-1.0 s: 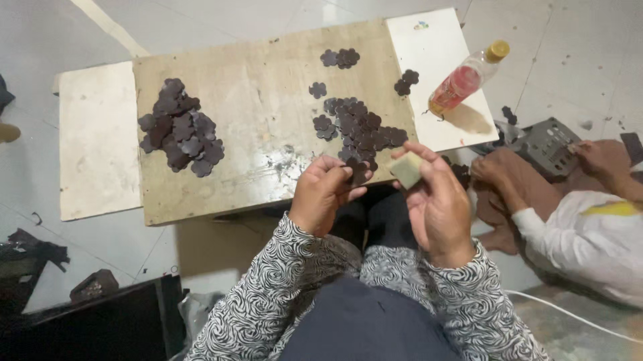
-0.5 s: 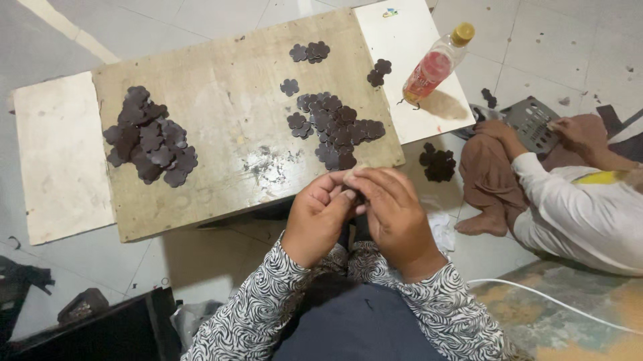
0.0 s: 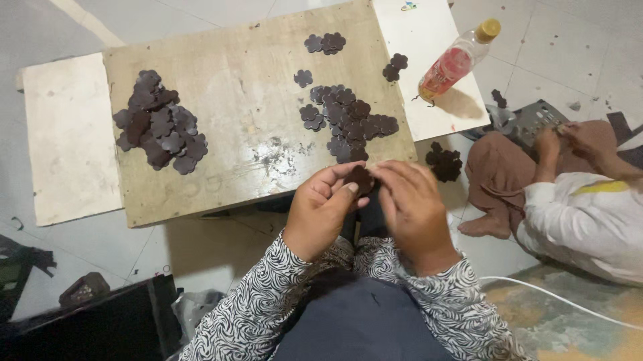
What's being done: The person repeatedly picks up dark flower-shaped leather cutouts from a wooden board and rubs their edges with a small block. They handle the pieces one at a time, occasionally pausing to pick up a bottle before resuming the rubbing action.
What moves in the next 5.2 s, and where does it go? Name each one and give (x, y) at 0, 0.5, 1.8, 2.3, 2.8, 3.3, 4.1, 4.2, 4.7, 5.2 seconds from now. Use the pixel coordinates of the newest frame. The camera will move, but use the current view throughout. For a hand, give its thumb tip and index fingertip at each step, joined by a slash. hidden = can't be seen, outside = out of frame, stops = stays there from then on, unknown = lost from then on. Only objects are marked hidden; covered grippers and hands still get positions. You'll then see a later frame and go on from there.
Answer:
dark flower-shaped leather cutout: (360, 180) (356, 180) hidden (347, 177) (353, 184) (356, 181) (361, 176) (362, 185) (362, 177) (364, 172)
small pale yellowish block: (387, 163) (381, 165) (338, 172) (364, 180) (368, 188) (348, 179) (357, 186) (374, 179) (394, 176) (360, 186)
left hand: (352, 186)/(362, 166) (347, 185)/(360, 166) (336, 181)/(352, 163) (334, 175)/(352, 159) (360, 197)/(360, 170) (350, 193)/(365, 176) (349, 178)/(370, 175) (345, 180)/(366, 175) (343, 175)/(363, 168) (355, 185)/(367, 163)
right hand: (382, 185)/(377, 167) (386, 179)/(387, 164) (351, 192)/(345, 178) (367, 195)/(365, 180) (377, 191)/(377, 182) (360, 199)/(359, 188) (370, 199)/(374, 183) (380, 188)/(387, 173) (390, 183)/(406, 164) (369, 195)/(377, 178)

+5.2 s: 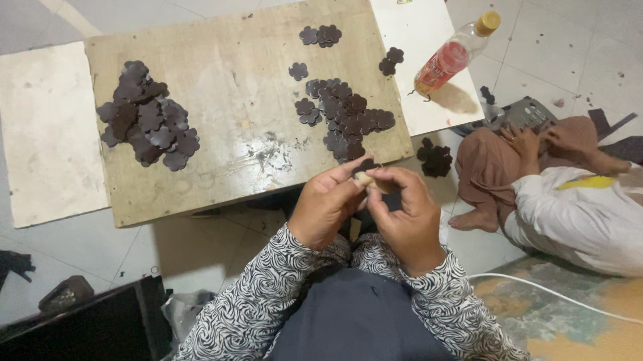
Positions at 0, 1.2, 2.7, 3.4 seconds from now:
dark flower-shaped leather cutout: (367, 166) (359, 171) (367, 176) (369, 188)
small pale yellowish block: (365, 180) (375, 172) (391, 182) (381, 168)
left hand: (358, 179)/(368, 157) (341, 167)/(360, 162) (367, 185)/(376, 168) (365, 199)/(373, 186)
right hand: (373, 189)/(382, 172) (378, 183)/(385, 173) (381, 187)/(397, 168) (388, 180)/(384, 167)

